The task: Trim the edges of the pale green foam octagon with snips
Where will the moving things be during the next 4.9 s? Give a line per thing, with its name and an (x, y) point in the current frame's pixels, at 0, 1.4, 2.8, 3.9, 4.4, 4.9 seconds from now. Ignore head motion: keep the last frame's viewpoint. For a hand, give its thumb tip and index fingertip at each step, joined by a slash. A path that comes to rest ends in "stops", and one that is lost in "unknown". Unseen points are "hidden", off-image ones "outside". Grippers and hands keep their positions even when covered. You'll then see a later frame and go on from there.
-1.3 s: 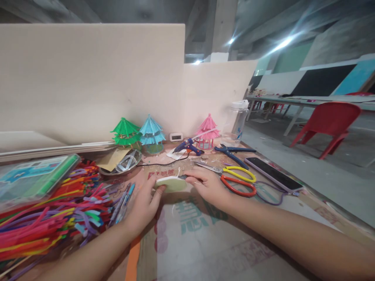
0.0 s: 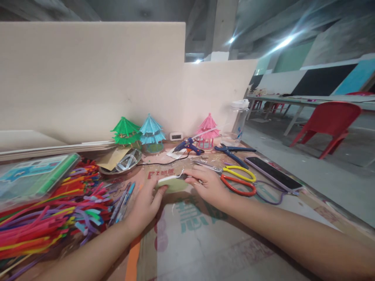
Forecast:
small metal snips: (187, 177) (192, 169) (184, 182) stops
right hand: (185, 177)/(180, 175) (187, 172)/(185, 168) (184, 183)/(178, 180) stops

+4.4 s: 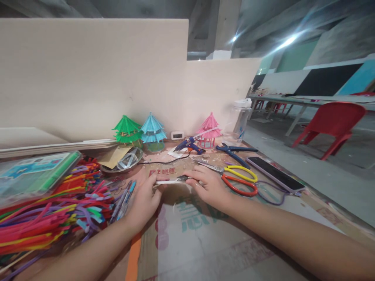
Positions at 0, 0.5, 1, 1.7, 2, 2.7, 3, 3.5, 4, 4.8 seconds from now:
pale green foam octagon: (170, 183) (170, 182) (169, 183) (170, 184) (170, 184) (158, 169) (161, 171) (162, 171) (168, 175) (168, 182)
small metal snips: (186, 179) (185, 180) (185, 180) (185, 182) (184, 182) (188, 181) (179, 195) (208, 181) (191, 165) (189, 172)
left hand: (163, 184)/(168, 181) (163, 185)/(169, 182) (160, 187)/(167, 181) (162, 188)/(169, 182) (164, 186)/(169, 183) (157, 172)/(154, 166) (157, 173)/(157, 171) (158, 174)/(157, 175) (164, 179)/(161, 176) (167, 185)/(164, 185)
right hand: (186, 179)/(181, 176) (186, 181)/(180, 177) (185, 181)/(180, 177) (184, 183)/(178, 181) (185, 183)/(179, 181) (188, 177)/(196, 193) (182, 194)/(192, 209) (209, 175)/(215, 193) (182, 169)/(185, 172) (189, 174)/(183, 169)

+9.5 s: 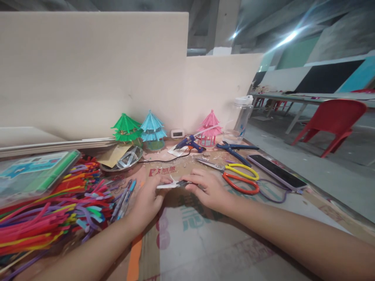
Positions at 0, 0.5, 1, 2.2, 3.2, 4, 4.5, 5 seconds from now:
small metal snips: (185, 183) (185, 184) (184, 184) (200, 181) (187, 180) (187, 176) (190, 169) (189, 171)
left hand: (165, 187)/(170, 185) (165, 187)/(171, 185) (164, 189)/(171, 185) (166, 182)/(166, 177) (165, 185)/(172, 181) (166, 185)/(172, 181) (166, 180)/(167, 176) (166, 180)/(167, 178)
right hand: (185, 185)/(179, 181) (185, 187)/(178, 182) (185, 186)/(178, 182) (194, 184)/(188, 184) (187, 180)/(181, 174) (189, 177)/(182, 174) (192, 169)/(185, 168) (190, 171)/(184, 169)

